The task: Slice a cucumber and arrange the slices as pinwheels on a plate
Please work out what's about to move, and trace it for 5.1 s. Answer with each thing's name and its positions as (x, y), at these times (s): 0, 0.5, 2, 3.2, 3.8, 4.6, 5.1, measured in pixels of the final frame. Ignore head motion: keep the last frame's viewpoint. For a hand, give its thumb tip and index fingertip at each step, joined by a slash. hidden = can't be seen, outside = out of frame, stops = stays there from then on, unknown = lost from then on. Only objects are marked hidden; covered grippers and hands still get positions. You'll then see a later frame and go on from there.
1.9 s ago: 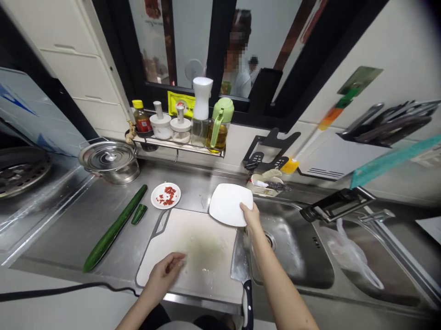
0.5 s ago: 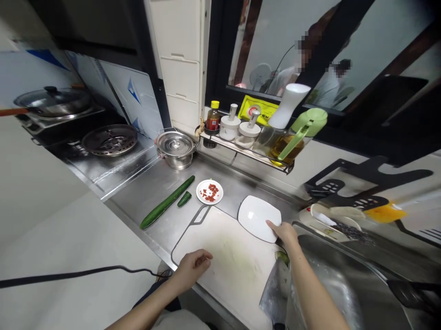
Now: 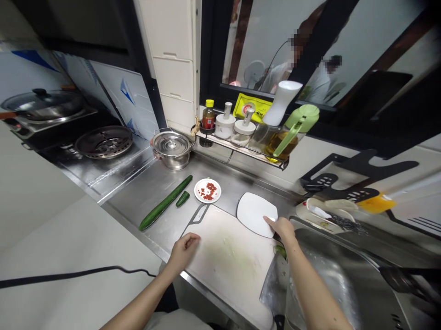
long green cucumber: (166, 203) (166, 203) (172, 201) (187, 227) (183, 233) stops
cleaver with black handle: (275, 293) (275, 293) (275, 293) (276, 305) (240, 271) (230, 266) (231, 265)
left hand: (200, 238)/(200, 240) (183, 222)/(183, 219) (156, 217)/(154, 207) (196, 242)/(201, 226) (206, 244)/(213, 236) (214, 245)/(220, 239) (214, 244)/(220, 239)
right hand: (265, 216)/(276, 224) (276, 219)/(279, 217) (260, 245)/(256, 244) (271, 316)/(281, 323) (241, 290)/(239, 282) (227, 286)/(226, 276) (228, 290)/(226, 279)

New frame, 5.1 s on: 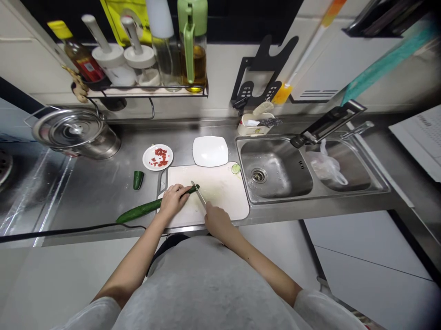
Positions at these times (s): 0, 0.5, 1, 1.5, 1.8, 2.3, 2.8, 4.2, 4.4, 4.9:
cleaver with black handle: (203, 199) (202, 200) (199, 196) (205, 187) (224, 188) (225, 191) (220, 190) (201, 193) (201, 195) (200, 196)
small cucumber tip: hidden (197, 187) (197, 187) (197, 187) (198, 187) (163, 170) (138, 161) stops
left hand: (188, 194)/(192, 187) (188, 193)/(191, 186) (188, 194)/(192, 186) (191, 194)/(191, 183) (199, 189)/(200, 185) (165, 171)/(162, 168) (138, 162)/(137, 161) (189, 195)/(192, 188) stops
right hand: (210, 214)/(207, 209) (210, 216)/(207, 211) (205, 211)/(202, 206) (211, 200)/(209, 195) (229, 198)/(226, 196) (230, 197)/(226, 194) (225, 195)/(220, 193) (205, 206)/(204, 204) (206, 210)/(203, 206) (208, 214)/(203, 211)

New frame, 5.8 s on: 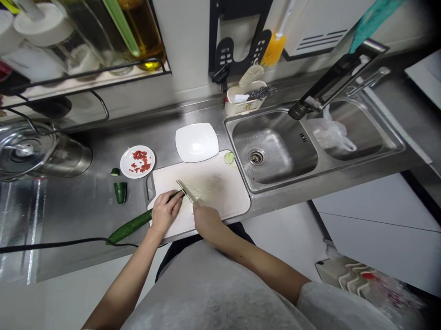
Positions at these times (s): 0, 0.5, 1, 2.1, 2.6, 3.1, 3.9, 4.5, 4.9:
thin cucumber slice: hidden hidden (191, 185) (177, 176) stops
left hand: (180, 200)/(183, 192) (180, 200)/(183, 191) (175, 189)/(172, 177) (176, 193)/(179, 189) (179, 197)/(183, 192) stops
right hand: (200, 214)/(196, 211) (198, 211)/(194, 207) (206, 208)/(205, 195) (204, 210)/(203, 204) (200, 216)/(199, 212) stops

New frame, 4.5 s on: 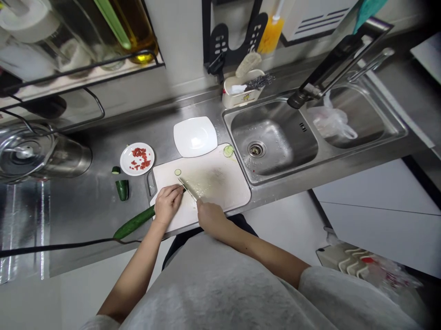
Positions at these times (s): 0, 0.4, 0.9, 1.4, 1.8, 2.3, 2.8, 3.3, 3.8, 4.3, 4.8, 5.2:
cleaver with black handle: (192, 193) (193, 194) (198, 193) (209, 198) (212, 192) (214, 189) (200, 187) (194, 194) (191, 194) (191, 194) (190, 192) (190, 190)
thin cucumber slice: hidden hidden (190, 185) (194, 187) (180, 175) (183, 172) stops
left hand: (182, 193)/(185, 189) (181, 193)/(184, 189) (172, 185)/(173, 178) (192, 185)/(193, 184) (177, 175)/(179, 175) (180, 171)/(181, 170) (177, 188)/(179, 184) (181, 192)/(185, 189) stops
right hand: (204, 213)/(199, 209) (203, 212)/(199, 208) (208, 207)/(209, 198) (219, 209)/(215, 195) (225, 207)/(222, 197) (225, 202)/(223, 194) (209, 200)/(210, 197) (200, 208)/(200, 206) (201, 212)/(198, 209) (201, 212)/(197, 208) (200, 212)/(197, 207) (199, 208)/(196, 205)

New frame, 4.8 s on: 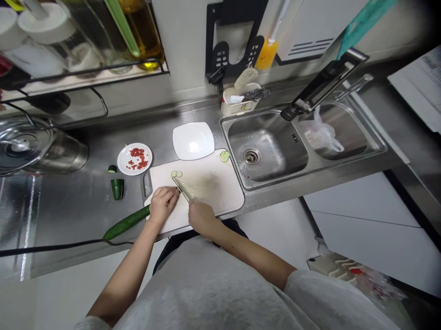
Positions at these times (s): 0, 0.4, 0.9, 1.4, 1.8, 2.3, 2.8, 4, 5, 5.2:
cleaver with black handle: (186, 193) (186, 191) (187, 192) (187, 193) (187, 194) (196, 191) (199, 196) (190, 189) (186, 197) (186, 196)
thin cucumber slice: hidden hidden hidden hidden hidden (188, 188) (185, 195) (181, 174) stops
left hand: (178, 194)/(180, 193) (178, 194)/(181, 192) (178, 194)/(181, 191) (177, 194)/(181, 192) (177, 193)/(181, 191) (168, 187)/(169, 180) (186, 194)/(185, 193) (176, 193)/(179, 190) stops
right hand: (195, 213)/(191, 208) (194, 210)/(191, 207) (193, 209)/(192, 205) (193, 206)/(193, 204) (193, 206)/(192, 204) (209, 197)/(205, 192) (213, 193)/(205, 184) (198, 200)/(198, 197) (194, 209)/(193, 207) (195, 213)/(193, 212)

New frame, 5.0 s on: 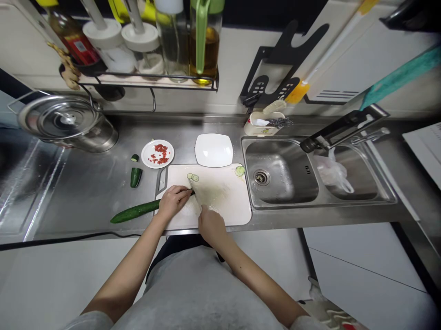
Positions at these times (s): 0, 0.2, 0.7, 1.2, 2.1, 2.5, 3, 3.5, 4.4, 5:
cleaver with black handle: (198, 201) (199, 200) (198, 197) (199, 198) (199, 198) (208, 195) (217, 203) (222, 203) (218, 194) (201, 196)
left hand: (189, 194)/(193, 192) (190, 194)/(192, 193) (190, 194)/(192, 194) (190, 194)/(193, 193) (189, 194)/(192, 191) (187, 182)/(188, 176) (203, 188)/(201, 186) (199, 177)/(198, 180) (185, 189)/(187, 188) (188, 195)/(191, 192)
right hand: (204, 214)/(202, 212) (205, 218)/(202, 216) (204, 216)/(200, 212) (205, 216)/(201, 212) (204, 210)/(204, 208) (219, 210)/(217, 196) (227, 213)/(221, 201) (231, 218)/(229, 204) (223, 205)/(222, 206) (206, 209)/(206, 208)

